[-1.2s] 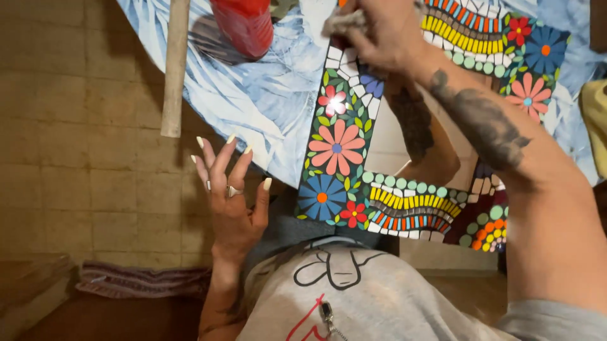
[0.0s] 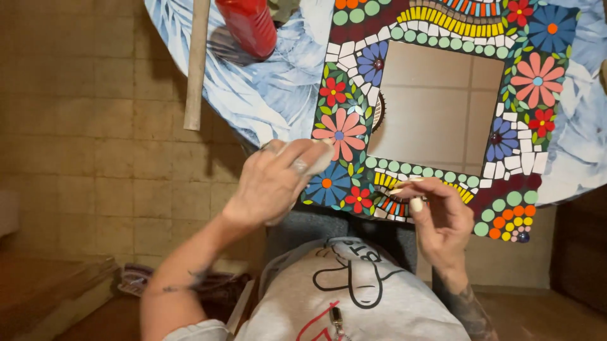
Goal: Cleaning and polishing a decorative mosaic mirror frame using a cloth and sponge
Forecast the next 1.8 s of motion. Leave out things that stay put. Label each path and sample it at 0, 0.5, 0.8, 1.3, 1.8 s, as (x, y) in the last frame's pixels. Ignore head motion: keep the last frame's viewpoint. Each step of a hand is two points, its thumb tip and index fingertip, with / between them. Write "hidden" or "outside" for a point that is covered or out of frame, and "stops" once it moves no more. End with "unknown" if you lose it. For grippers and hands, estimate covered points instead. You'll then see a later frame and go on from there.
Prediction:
small whitish cleaning cloth: (319, 159) (323, 114) (323, 113) (340, 84) (361, 108)
left hand: (312, 168)/(329, 146) (340, 136)/(340, 132) (336, 133)/(338, 134) (355, 93)/(353, 99) (372, 132)/(365, 127)
right hand: (412, 203)/(415, 183) (419, 197)/(415, 183) (415, 205)/(404, 191) (417, 195)/(411, 187) (427, 188)/(421, 183)

